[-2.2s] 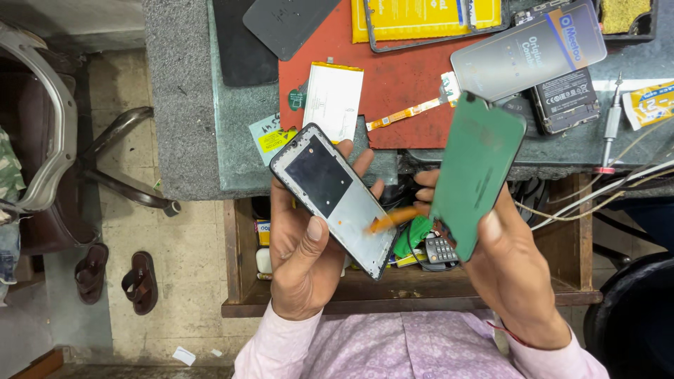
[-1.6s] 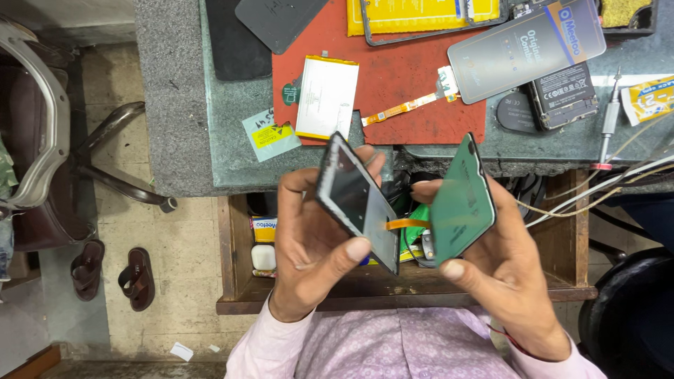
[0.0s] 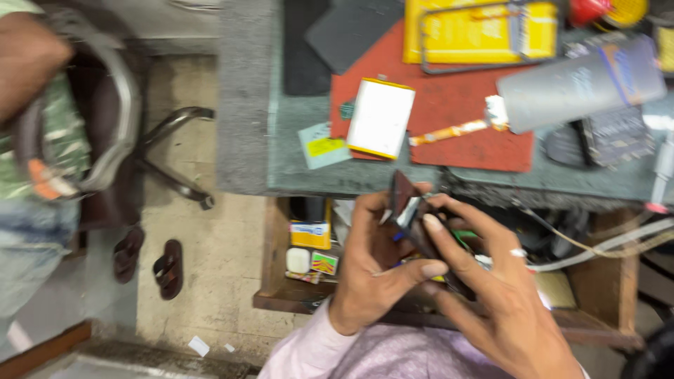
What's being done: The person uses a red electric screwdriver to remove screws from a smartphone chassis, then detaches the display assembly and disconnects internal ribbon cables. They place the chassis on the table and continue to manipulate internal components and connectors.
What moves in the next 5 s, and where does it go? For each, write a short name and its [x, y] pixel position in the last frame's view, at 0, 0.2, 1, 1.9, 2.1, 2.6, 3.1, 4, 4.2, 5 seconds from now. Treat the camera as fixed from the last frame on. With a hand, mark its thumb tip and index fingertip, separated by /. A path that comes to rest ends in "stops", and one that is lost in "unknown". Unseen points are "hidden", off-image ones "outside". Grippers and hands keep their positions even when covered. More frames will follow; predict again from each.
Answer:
smartphone chassis: [419, 230] [420, 218] [459, 197] [464, 242] [466, 241] [481, 245] [485, 252] [491, 262] [493, 260] [501, 261]
left hand: [441, 267]/[409, 201] [439, 249]/[407, 193] [424, 223]/[406, 173] [426, 245]/[433, 196] [426, 253]/[431, 197] [437, 265]/[436, 204] [436, 274]/[438, 217] [444, 280]/[446, 225] [444, 280]/[446, 223] [451, 280]/[452, 225]
right hand: [436, 291]/[434, 225] [446, 259]/[435, 206] [482, 241]/[483, 190] [468, 269]/[480, 256] [456, 269]/[458, 253] [469, 293]/[460, 258] [467, 304]/[462, 269] [473, 311]/[465, 278] [472, 310]/[465, 277] [484, 306]/[477, 274]

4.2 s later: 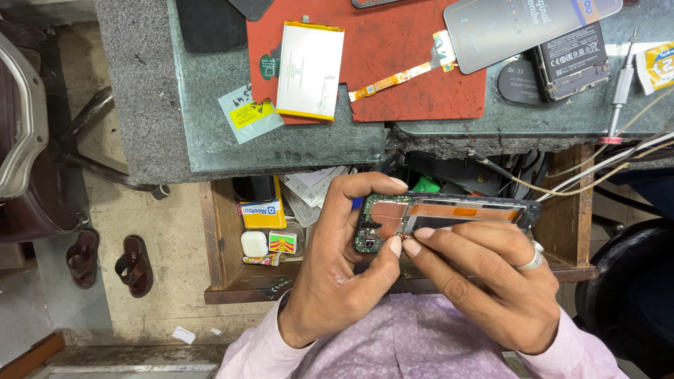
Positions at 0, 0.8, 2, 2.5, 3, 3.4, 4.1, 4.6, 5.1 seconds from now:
smartphone chassis: [444, 219] [453, 218] [444, 217] [441, 215] [442, 215] [438, 222] [403, 240] [399, 245] [391, 240]
left hand: [395, 247]/[391, 184] [403, 246]/[399, 186] [416, 270]/[397, 153] [412, 265]/[392, 151] [413, 268]/[393, 152] [410, 273]/[396, 154] [377, 246]/[382, 144] [375, 201]/[426, 218] [377, 227]/[397, 213]
right hand: [428, 274]/[416, 241] [440, 268]/[428, 237] [440, 259]/[430, 222] [419, 264]/[428, 231] [413, 267]/[423, 229] [414, 264]/[420, 236] [437, 250]/[438, 209] [415, 226]/[430, 172] [396, 225]/[439, 202]

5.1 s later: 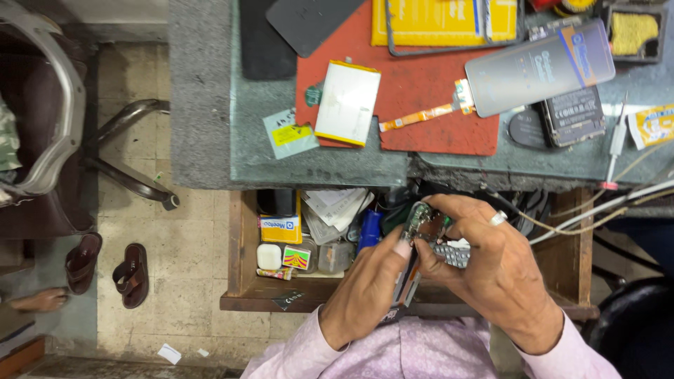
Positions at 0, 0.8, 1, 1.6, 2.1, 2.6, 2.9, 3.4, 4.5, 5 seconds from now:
smartphone chassis: [411, 258] [399, 259] [394, 255] [372, 247] [342, 232] [336, 234] [328, 235] [354, 225] [392, 240] [393, 249]
white phone battery with yellow edges: [348, 103] [348, 103] [348, 103] [348, 103] [342, 94] [345, 86] [434, 107] [374, 240] [393, 261] [393, 269]
left hand: [399, 246]/[415, 235] [395, 237]/[397, 227] [387, 234]/[397, 220] [359, 224]/[375, 210] [320, 219]/[339, 200] [316, 222]/[332, 198] [318, 254]/[319, 188] [362, 259]/[347, 188] [393, 255]/[378, 207] [393, 257]/[380, 221]
right hand: [415, 245]/[458, 225] [415, 247]/[436, 199] [413, 243]/[423, 188] [392, 200]/[393, 154] [332, 128]/[335, 81] [336, 105]/[324, 67] [416, 123]/[444, 80] [392, 253]/[408, 212] [409, 226]/[419, 185] [407, 233]/[419, 188]

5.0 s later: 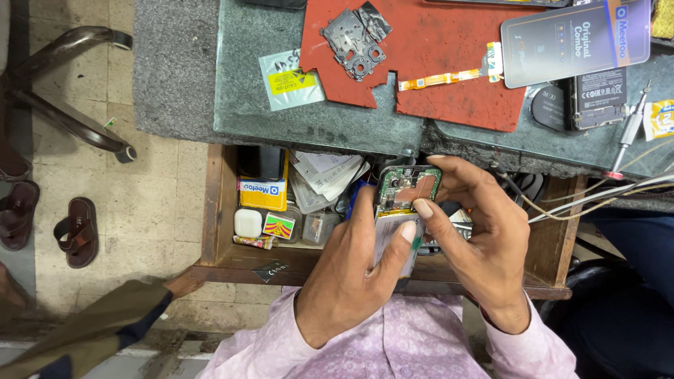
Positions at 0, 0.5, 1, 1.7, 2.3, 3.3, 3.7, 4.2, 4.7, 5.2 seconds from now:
smartphone chassis: [404, 221] [402, 231] [399, 224] [404, 221] [407, 225] [414, 246] [410, 247] [414, 249] [412, 252] [406, 215]
white phone battery with yellow edges: [398, 242] [401, 251] [389, 243] [390, 242] [390, 246] [413, 267] [412, 267] [410, 269] [408, 270] [407, 231]
left hand: [408, 230]/[390, 191] [410, 216]/[402, 192] [422, 217]/[402, 191] [433, 228]/[404, 195] [433, 233]/[410, 211] [422, 233]/[410, 220] [418, 222]/[408, 232] [403, 212]/[411, 212] [390, 208]/[398, 191] [400, 213]/[404, 174]
right hand: [419, 205]/[439, 158] [448, 199]/[438, 170] [441, 217]/[439, 179] [445, 229]/[450, 184] [446, 234]/[451, 190] [441, 230]/[439, 208] [436, 238]/[438, 214] [438, 222]/[440, 204] [439, 212]/[436, 199] [433, 164]/[424, 147]

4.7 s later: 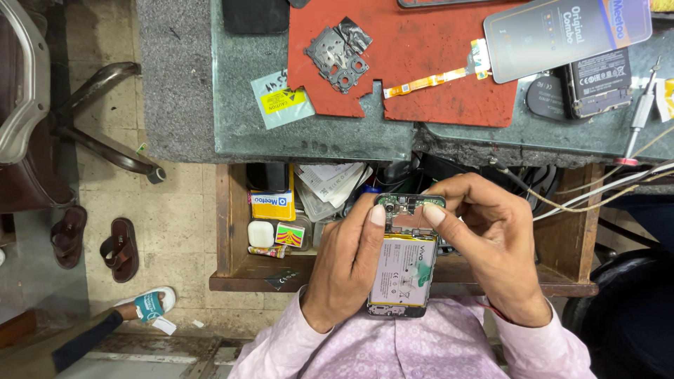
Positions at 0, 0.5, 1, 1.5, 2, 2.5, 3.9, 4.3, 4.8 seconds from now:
smartphone chassis: [405, 253] [396, 218] [362, 208] [364, 200] [388, 205] [391, 212] [401, 225] stops
white phone battery with yellow edges: [403, 271] [398, 233] [366, 222] [368, 214] [393, 227] [390, 234] [404, 249] [407, 246] [409, 245]
black motherboard cover plate: [338, 55] [338, 55] [336, 57] [399, 102] [390, 176] [397, 184] [401, 198] [408, 209] [409, 208]
left hand: [379, 212]/[389, 195] [389, 217]/[393, 177] [355, 207]/[357, 174] [353, 202]/[342, 155] [376, 208]/[369, 163] [366, 192]/[377, 180] [405, 198]/[392, 196] [402, 200]/[397, 200] [405, 198]/[398, 201]
right hand: [430, 213]/[427, 199] [418, 166]/[409, 151] [350, 86]/[298, 13] [395, 100]/[418, 57] [405, 179]/[406, 150] [401, 187]/[434, 135] [430, 192]/[420, 173] [433, 211]/[430, 187] [432, 221]/[430, 182]

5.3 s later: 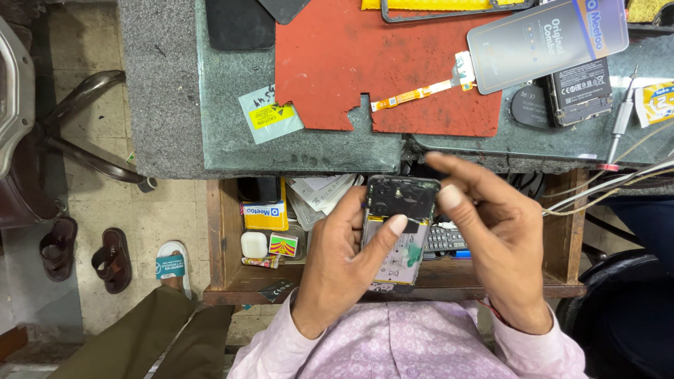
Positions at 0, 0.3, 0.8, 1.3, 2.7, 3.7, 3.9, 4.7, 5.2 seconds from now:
smartphone chassis: [397, 234] [385, 219] [373, 231] [342, 180] [338, 103] stops
white phone battery with yellow edges: [400, 255] [389, 239] [377, 249] [360, 193] [341, 116] stops
black motherboard cover plate: [401, 198] [381, 180] [367, 189] [307, 146] [316, 50] [328, 13] outside outside outside
black plastic phone rim frame: [455, 6] [455, 6] [455, 6] [455, 6] [361, 80] [414, 63] [430, 58] [338, 91] [322, 96]
left hand: [400, 221]/[397, 200] [381, 207]/[380, 184] [379, 205]/[369, 188] [323, 171]/[311, 141] [303, 123]/[282, 69] [310, 39]/[300, 24] outside [311, 136]/[306, 94] [338, 135]/[303, 91]
right hand: [443, 194]/[436, 159] [440, 201]/[429, 163] [416, 229]/[410, 190] [406, 208]/[420, 160] [419, 160]/[412, 146] [436, 149]/[445, 135] [444, 152]/[457, 139] [395, 173]/[379, 152] [361, 171]/[364, 141]

